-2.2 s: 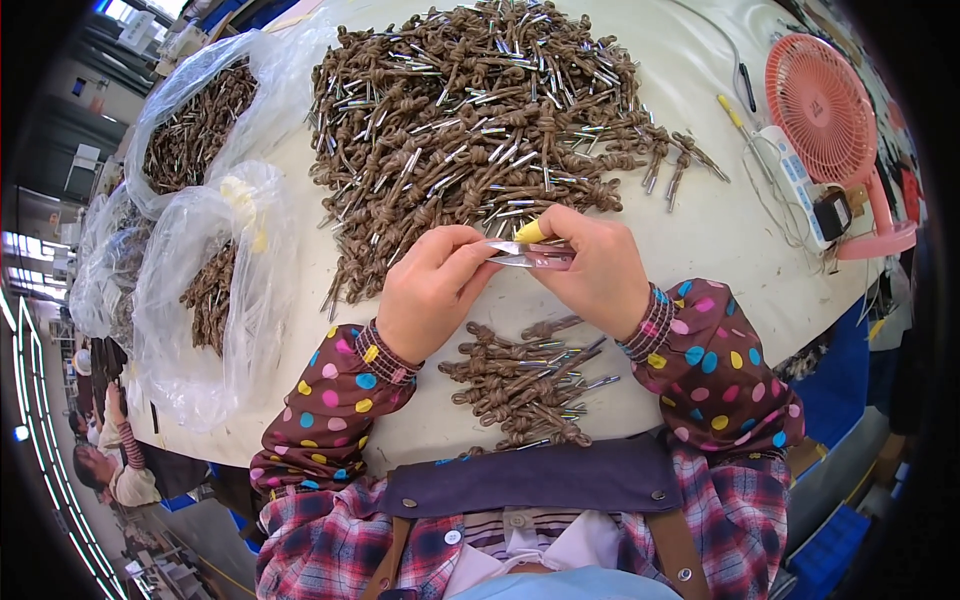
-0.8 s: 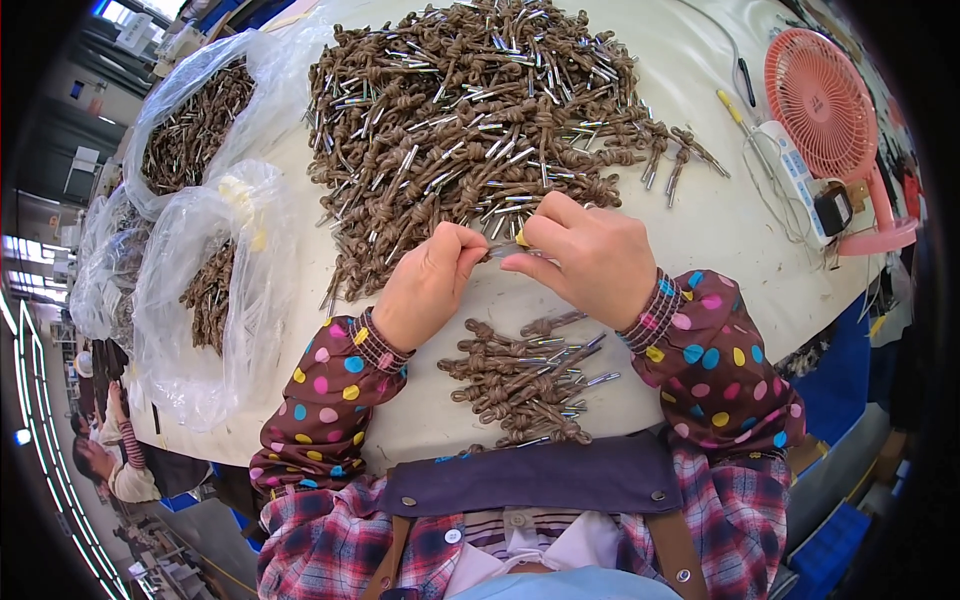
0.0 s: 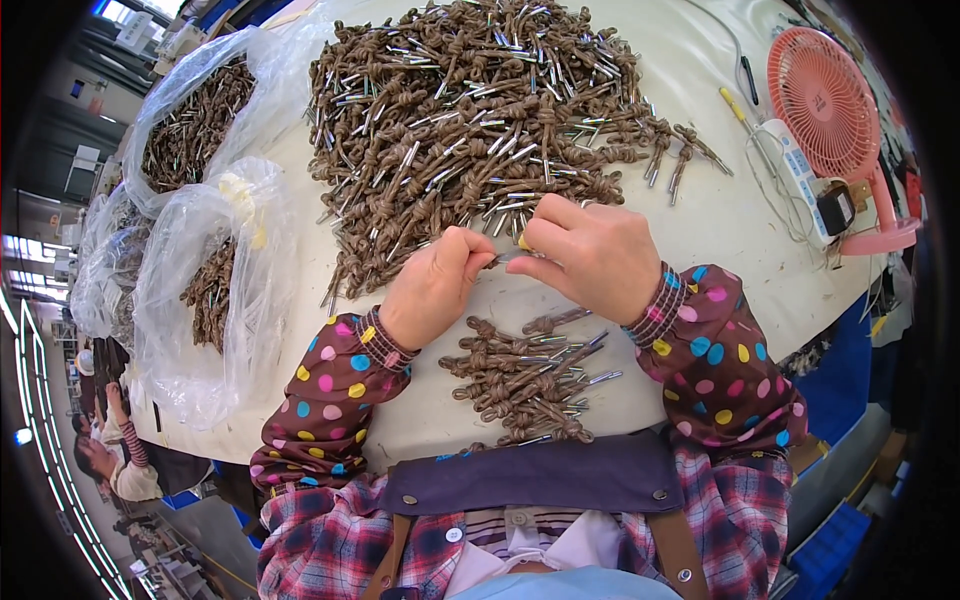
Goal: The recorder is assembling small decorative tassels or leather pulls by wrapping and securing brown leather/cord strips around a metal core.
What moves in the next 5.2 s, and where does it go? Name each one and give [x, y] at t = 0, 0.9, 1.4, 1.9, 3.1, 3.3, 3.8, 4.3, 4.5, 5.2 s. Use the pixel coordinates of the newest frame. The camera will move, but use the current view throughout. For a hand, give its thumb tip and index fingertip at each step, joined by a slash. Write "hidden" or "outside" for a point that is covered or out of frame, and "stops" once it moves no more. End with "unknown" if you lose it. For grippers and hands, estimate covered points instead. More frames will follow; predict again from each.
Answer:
pink-handled metal thread snips: [523, 253] [521, 343] [552, 243] [506, 232] [555, 225] [547, 237] [542, 236] [530, 249] [532, 245] [523, 252]
knotted brown cord with metal tips: [494, 261] [510, 341] hidden hidden hidden hidden hidden hidden hidden hidden
knotted brown cord with metal tips: hidden hidden [403, 231] [395, 223] [427, 238] [493, 246] [497, 244] [501, 257] [495, 259] [487, 259]
left hand: [484, 258]/[477, 244] [470, 248]/[462, 229] [420, 234]/[417, 216] [383, 239]/[385, 218] [441, 228]/[444, 212] [475, 265]/[479, 235] [479, 262]/[485, 236] [483, 264]/[483, 246] [483, 257]/[479, 247] [477, 242]/[471, 246]
right hand: [518, 264]/[547, 245] [521, 358]/[526, 327] [537, 259]/[547, 240] [502, 248]/[520, 229] [525, 234]/[539, 234] [523, 240]/[535, 245] [521, 246]/[532, 240] [517, 259]/[536, 247] [514, 259]/[531, 248] [507, 263]/[545, 247]

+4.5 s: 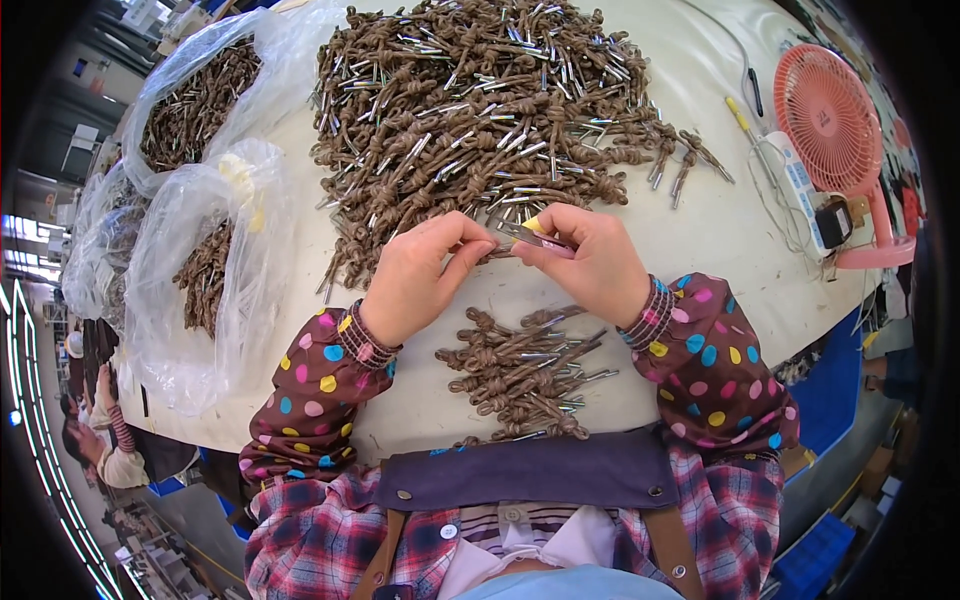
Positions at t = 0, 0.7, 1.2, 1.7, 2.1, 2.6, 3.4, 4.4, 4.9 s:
pink-handled metal thread snips: [535, 240] [527, 246] [521, 248] [545, 226] [538, 244] [542, 242] [550, 226] [519, 244] [537, 242]
knotted brown cord with metal tips: [498, 252] [491, 251] [492, 256] [502, 239] [493, 228] [500, 225] [497, 234] [500, 247] [493, 249]
left hand: [486, 250]/[482, 239] [481, 234]/[474, 238] [486, 241]/[477, 241] [473, 231]/[471, 225] [485, 259]/[486, 208] [479, 246]/[486, 216] [473, 241]/[473, 225] [477, 244]/[481, 237] [472, 241]/[470, 232]
right hand: [517, 253]/[534, 242] [510, 256]/[549, 243] [512, 261]/[547, 248] [522, 234]/[535, 227] [538, 245]/[539, 221] [544, 242]/[545, 223] [535, 242]/[563, 202] [521, 257]/[547, 240] [528, 249]/[546, 226]

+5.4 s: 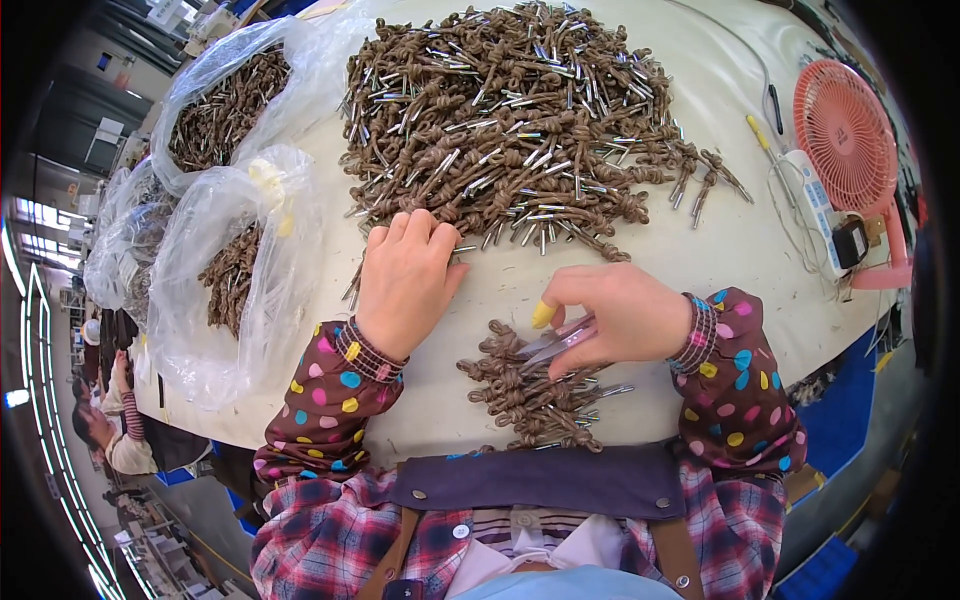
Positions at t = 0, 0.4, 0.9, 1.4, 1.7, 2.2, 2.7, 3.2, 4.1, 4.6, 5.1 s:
pink-handled metal thread snips: [558, 340] [574, 265] [612, 217] [594, 231] [590, 230] [585, 235] [562, 239] [553, 243] [577, 236] [592, 232] [587, 223]
knotted brown cord with metal tips: hidden [450, 240] [541, 222] [540, 225] [541, 227] [539, 230] [523, 242] [523, 248] [532, 234] stops
left hand: [459, 266]/[456, 244] [451, 241]/[448, 227] [509, 218]/[514, 192] [513, 241]/[517, 216] [521, 238]/[528, 212] [517, 230]/[521, 218] [517, 226]/[507, 225] [519, 231]/[512, 230] [534, 257]/[537, 210] [513, 240]/[525, 227] [516, 239]/[518, 223]
right hand: [553, 371]/[555, 322] [548, 290]/[555, 255] [568, 221]/[581, 208] [570, 227]/[576, 204] [564, 229]/[573, 226] [561, 233]/[573, 230] [554, 254]/[588, 229] [548, 258]/[585, 243] [564, 244]/[580, 225] [557, 237]/[572, 230] [565, 237]/[593, 204]

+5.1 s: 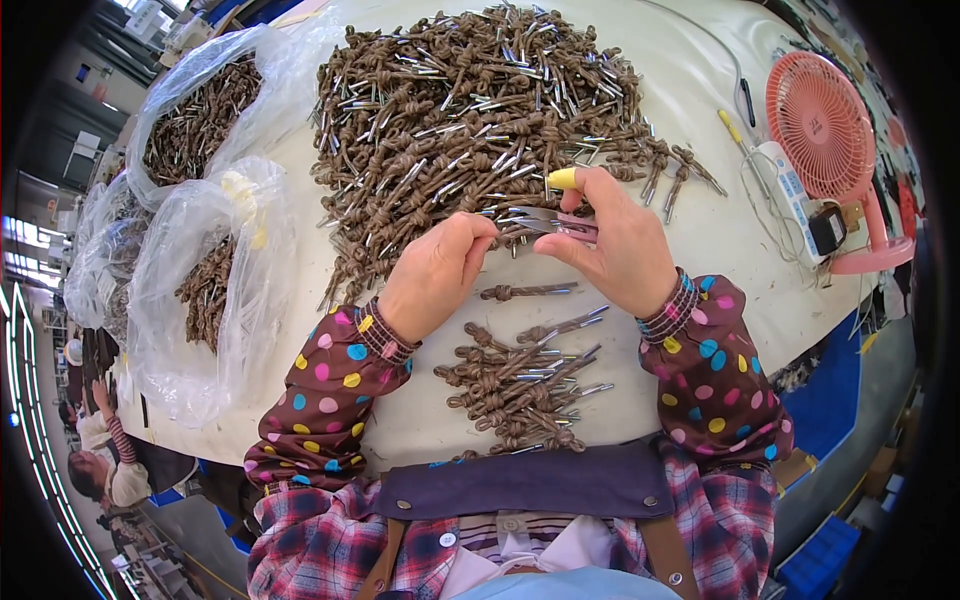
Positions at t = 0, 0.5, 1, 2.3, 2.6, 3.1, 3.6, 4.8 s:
pink-handled metal thread snips: [555, 223] [524, 240] [550, 236] [572, 212] [560, 232] [546, 240] [541, 241] [551, 223]
knotted brown cord with metal tips: [506, 234] [505, 242] [506, 243] [506, 297] stops
right hand: [534, 238]/[561, 205] [526, 258]/[556, 243] [533, 250]/[552, 219] [538, 223]/[543, 213] [538, 231]/[541, 217] [530, 247]/[534, 234] [517, 251]/[534, 234] [528, 234]/[548, 216]

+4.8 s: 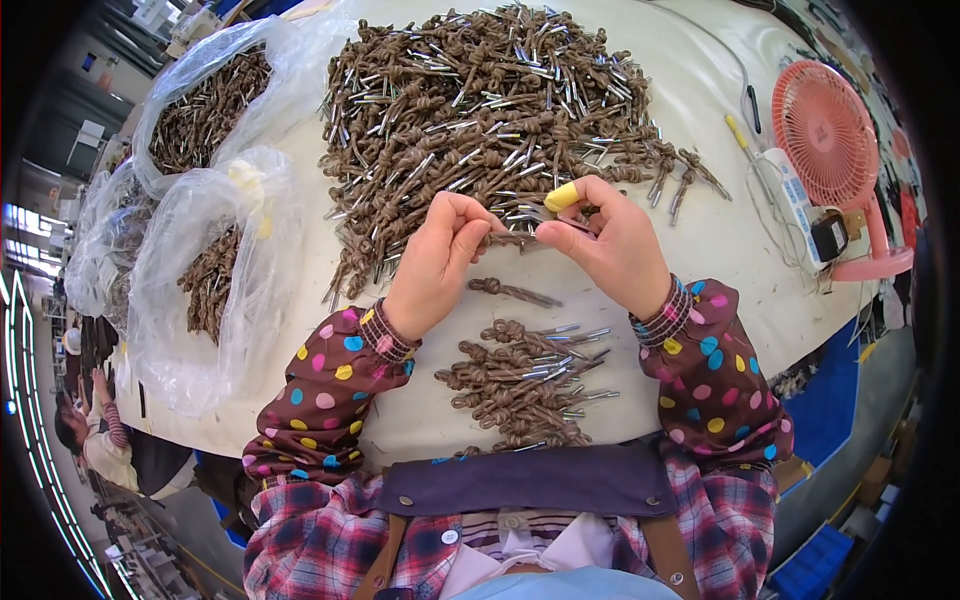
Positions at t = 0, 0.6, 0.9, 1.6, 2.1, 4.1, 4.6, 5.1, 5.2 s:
pink-handled metal thread snips: [558, 220] [544, 246] [544, 247] [545, 242] [567, 226] [517, 325] [560, 244] [558, 238] [544, 239]
knotted brown cord with metal tips: [509, 237] [503, 238] [507, 245] [505, 241] [515, 244] [488, 318] hidden hidden hidden
knotted brown cord with metal tips: hidden hidden hidden hidden hidden [396, 244] [409, 196] [506, 232] [505, 238]
left hand: [483, 225]/[483, 222] [506, 258]/[502, 224] [494, 240]/[493, 228] [512, 263]/[507, 227] [492, 243]/[496, 230] [392, 233]/[383, 220] [422, 207]/[418, 189] [482, 236]/[478, 208] [488, 247]/[489, 222]
right hand: [535, 231]/[554, 213] [541, 246]/[548, 227] [527, 255]/[544, 236] [539, 247]/[550, 228] [529, 235]/[544, 230] [529, 315]/[523, 296] [533, 255]/[532, 221] [530, 245]/[540, 235] [529, 250]/[538, 240]

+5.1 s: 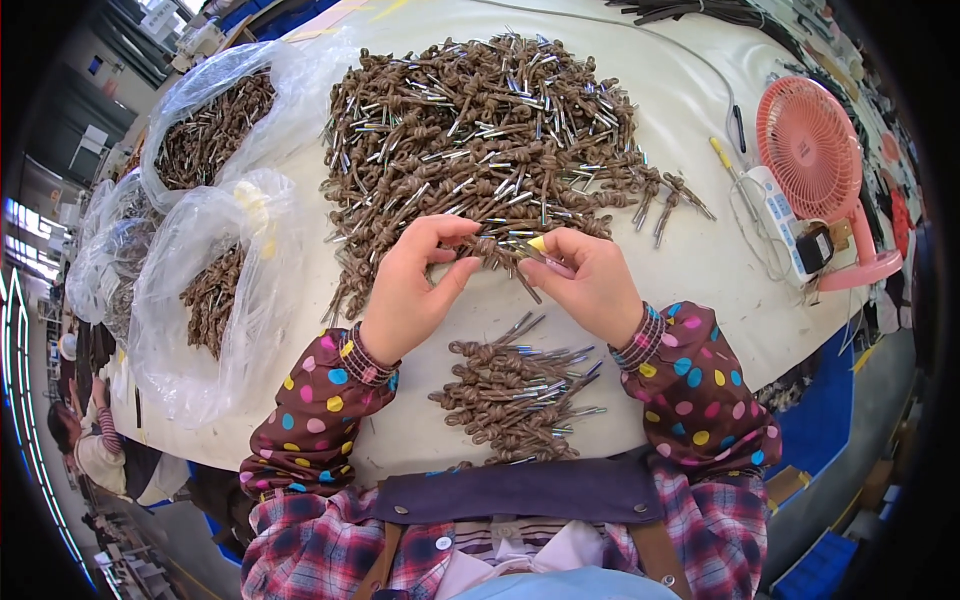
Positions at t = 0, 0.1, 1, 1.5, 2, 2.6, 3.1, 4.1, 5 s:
pink-handled metal thread snips: [549, 262] [536, 263] [528, 276] [532, 276] [536, 266] [526, 272] [515, 269] [506, 276] [529, 265]
knotted brown cord with metal tips: [499, 256] [499, 262] [486, 271] [491, 280] [489, 265] [482, 273] [485, 277] [486, 283] [498, 265]
left hand: [477, 260]/[474, 234] [483, 270]/[484, 247] [469, 274]/[478, 251] [482, 275]/[479, 270] [460, 256]/[463, 243] [475, 267]/[469, 261] [476, 267]/[470, 265] [480, 269]/[474, 265] [480, 275]/[486, 261]
right hand: [522, 269]/[532, 259] [521, 274]/[530, 264] [523, 284]/[527, 271] [519, 280]/[522, 264] [520, 276]/[525, 259] [512, 283]/[528, 256] [513, 281]/[542, 266] [511, 293]/[538, 278] [509, 281]/[515, 270]

